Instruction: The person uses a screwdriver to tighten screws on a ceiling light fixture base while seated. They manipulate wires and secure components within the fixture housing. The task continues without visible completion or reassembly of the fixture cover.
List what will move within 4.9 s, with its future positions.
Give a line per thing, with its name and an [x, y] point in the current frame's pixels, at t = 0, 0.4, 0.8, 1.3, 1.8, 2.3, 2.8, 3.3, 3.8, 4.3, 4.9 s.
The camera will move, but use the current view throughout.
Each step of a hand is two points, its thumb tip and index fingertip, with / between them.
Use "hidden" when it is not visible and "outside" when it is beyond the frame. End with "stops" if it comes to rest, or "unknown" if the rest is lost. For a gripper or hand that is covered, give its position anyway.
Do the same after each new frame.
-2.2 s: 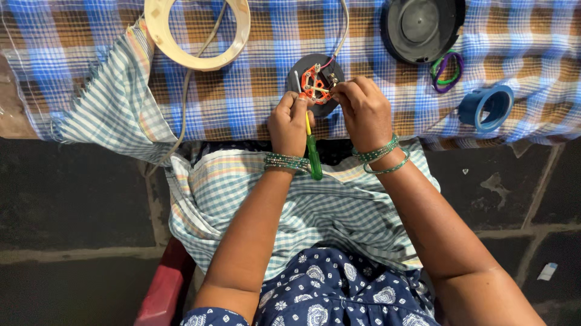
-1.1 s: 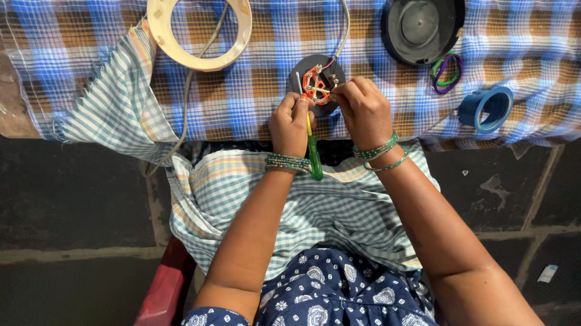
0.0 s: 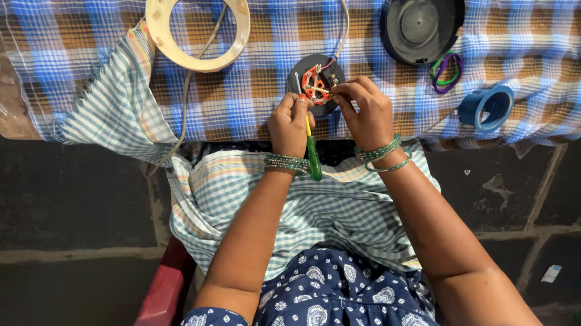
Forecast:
left hand: [303, 98]/[311, 108] [303, 98]/[311, 108] [303, 97]/[311, 109] [304, 97]/[311, 109] [304, 97]/[312, 108] [304, 98]/[313, 108] [304, 98]/[312, 108] [304, 98]/[311, 107] [299, 93]/[308, 104] [297, 92]/[306, 91] [296, 92]/[306, 91]
right hand: [336, 95]/[336, 89] [347, 92]/[346, 85] [345, 92]/[345, 87] [346, 92]/[349, 88] [339, 92]/[341, 90] [339, 90]/[342, 88] [336, 93]/[343, 91] [334, 91]/[340, 88] [343, 90]/[343, 86] [338, 92]/[336, 83] [337, 91]/[343, 87]

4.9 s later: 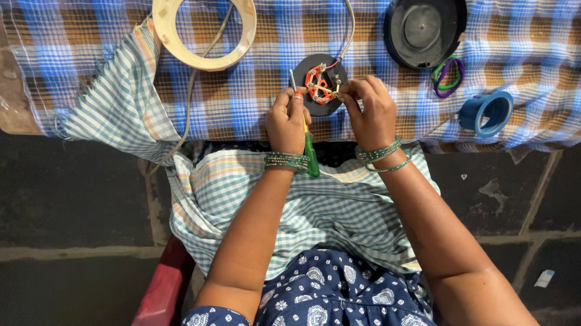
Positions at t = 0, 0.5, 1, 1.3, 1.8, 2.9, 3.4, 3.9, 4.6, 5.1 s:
right hand: [339, 93]/[345, 89] [336, 95]/[344, 88] [336, 93]/[344, 91] [334, 93]/[344, 90] [335, 94]/[343, 91] [331, 92]/[345, 90] [331, 91]/[345, 91] [335, 90]/[346, 87] [344, 89]/[342, 83] [352, 89]/[352, 78]

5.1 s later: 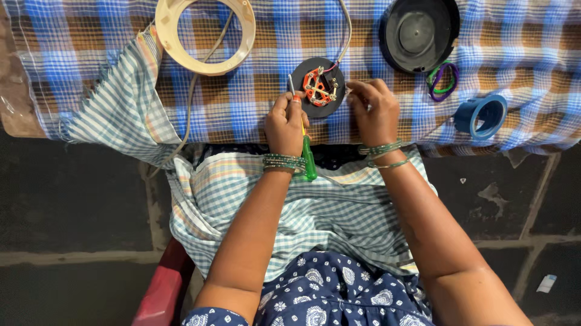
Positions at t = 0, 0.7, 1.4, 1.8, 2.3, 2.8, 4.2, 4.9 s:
green and yellow screwdriver: [305, 137] [304, 137] [305, 138] [304, 138] [321, 120] [294, 135] [361, 133] [351, 139]
left hand: [297, 98]/[306, 96] [296, 98]/[305, 97] [297, 99]/[305, 97] [297, 99]/[306, 101] [294, 95]/[296, 98] [296, 98]/[307, 109] [329, 113]/[330, 78] [323, 111]/[324, 90]
right hand: [350, 95]/[351, 84] [348, 90]/[348, 85] [347, 89]/[350, 84] [349, 91]/[353, 85] [336, 125]/[332, 114] [349, 112]/[350, 103] [366, 136]/[360, 129] [355, 140]/[349, 137]

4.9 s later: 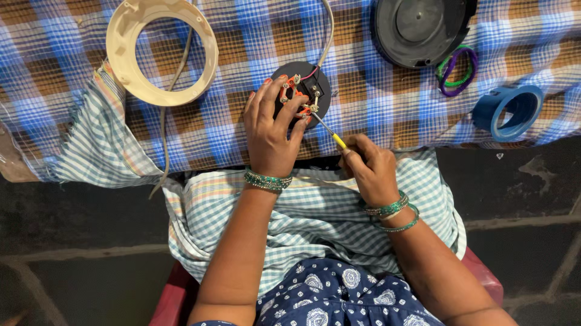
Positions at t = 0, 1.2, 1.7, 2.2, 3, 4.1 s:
green and yellow screwdriver: [344, 147] [323, 152] [313, 153] [313, 154] stops
left hand: [307, 121]/[303, 100] [304, 121]/[301, 95] [304, 122]/[300, 96] [302, 122]/[298, 98] [293, 119]/[288, 86] [301, 120]/[291, 100]
right hand: [348, 149]/[342, 144] [325, 154]/[319, 150] [315, 156]/[311, 148] [315, 158]/[315, 149] [314, 155]/[317, 144] [311, 157]/[312, 149]

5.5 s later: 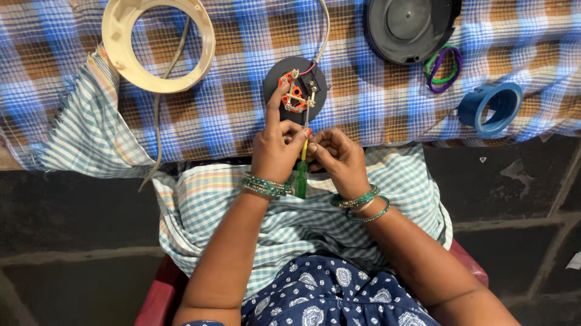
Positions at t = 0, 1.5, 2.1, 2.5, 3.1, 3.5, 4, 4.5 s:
green and yellow screwdriver: [304, 155] [291, 162] [270, 149] [263, 139] [267, 115] [268, 119] stops
left hand: [308, 129]/[280, 84] [284, 134]/[294, 134] [256, 119]/[274, 123] [274, 112]/[272, 96] [299, 93]/[272, 72] [299, 101]/[278, 81] stops
right hand: [313, 145]/[313, 143] [298, 180]/[298, 171] [301, 160]/[298, 156] [337, 119]/[334, 108] [311, 111]/[319, 105] [311, 115]/[316, 109] stops

